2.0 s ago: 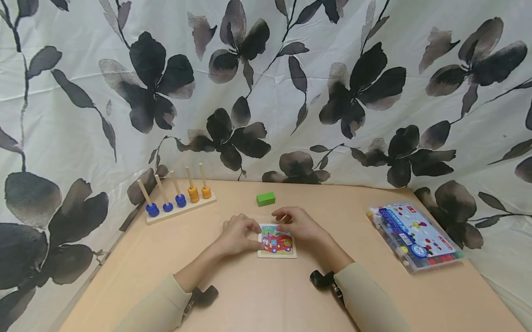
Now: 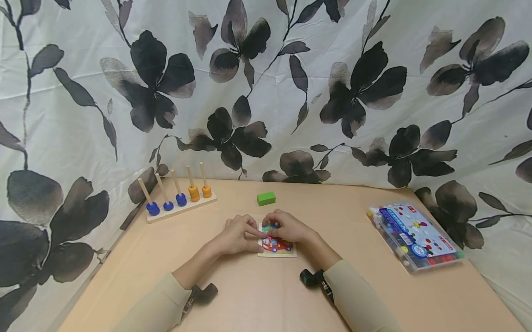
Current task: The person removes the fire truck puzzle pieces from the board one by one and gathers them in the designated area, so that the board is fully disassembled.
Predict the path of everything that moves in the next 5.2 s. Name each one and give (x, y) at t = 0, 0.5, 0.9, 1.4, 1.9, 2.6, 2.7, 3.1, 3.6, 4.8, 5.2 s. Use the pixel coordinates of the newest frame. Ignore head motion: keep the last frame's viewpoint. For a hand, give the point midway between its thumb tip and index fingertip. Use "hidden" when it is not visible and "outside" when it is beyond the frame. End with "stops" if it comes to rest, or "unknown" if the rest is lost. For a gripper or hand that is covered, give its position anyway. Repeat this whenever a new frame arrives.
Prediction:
light blue and green corner puzzle piece: (267, 230) (267, 230) (267, 229) (267, 229) (267, 229) (267, 228) (267, 227) (269, 225) (282, 220) (306, 219) (308, 221)
right hand: (263, 231) (263, 231) (263, 232) (263, 232) (263, 231) (263, 229) (264, 228) (267, 223) (281, 218) (305, 214) (307, 216)

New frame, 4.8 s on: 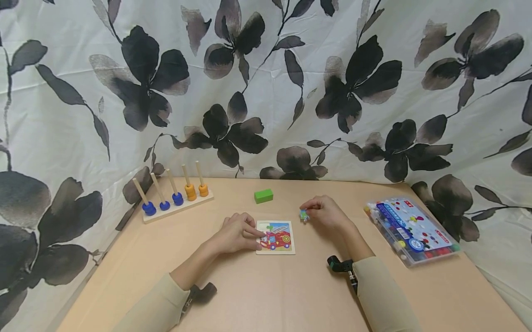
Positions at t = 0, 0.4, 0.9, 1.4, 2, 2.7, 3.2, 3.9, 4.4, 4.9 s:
right hand: (303, 211) (305, 213) (304, 214) (303, 215) (303, 215) (303, 211) (295, 208) (282, 214) (273, 220) (269, 227)

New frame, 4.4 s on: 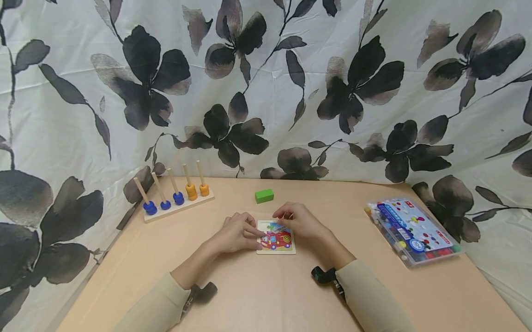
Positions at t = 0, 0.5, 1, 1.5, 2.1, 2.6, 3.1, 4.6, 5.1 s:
right hand: (274, 221) (269, 227) (268, 229) (267, 230) (267, 230) (267, 230) (267, 230) (271, 225) (274, 222)

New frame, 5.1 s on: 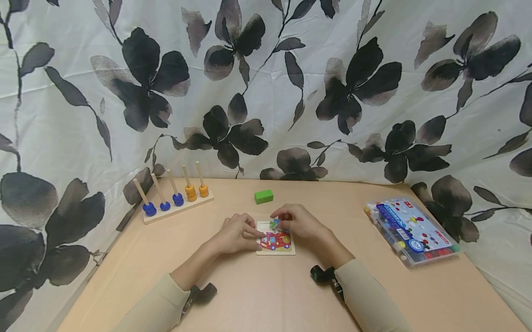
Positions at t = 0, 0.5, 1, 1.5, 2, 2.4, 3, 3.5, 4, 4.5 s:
blue puzzle piece with green and yellow tab: (275, 222) (283, 219) (292, 215) (303, 212) (311, 213) (317, 214) (320, 218) stops
right hand: (273, 223) (282, 218) (291, 214) (303, 209) (311, 209) (317, 210) (320, 214) stops

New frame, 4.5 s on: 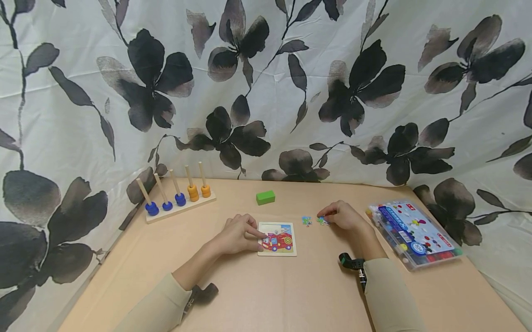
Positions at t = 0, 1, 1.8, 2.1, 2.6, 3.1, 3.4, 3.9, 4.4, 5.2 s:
right hand: (321, 219) (321, 219) (317, 212) (313, 212) (305, 213) (295, 217) (289, 221) (284, 227) (281, 232) (280, 234)

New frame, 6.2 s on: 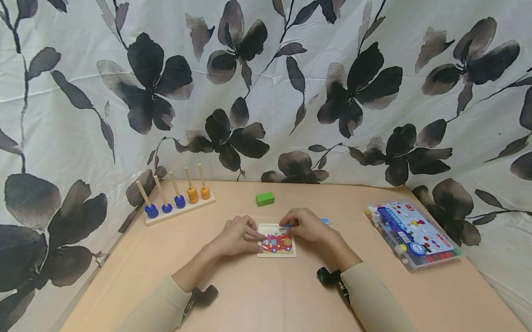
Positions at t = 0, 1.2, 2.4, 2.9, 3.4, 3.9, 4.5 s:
blue and red corner puzzle piece: (286, 228) (294, 222) (314, 215) (323, 215) (328, 216) (331, 217) (337, 220)
right hand: (281, 230) (292, 218) (312, 211) (322, 211) (327, 212) (331, 213) (337, 216)

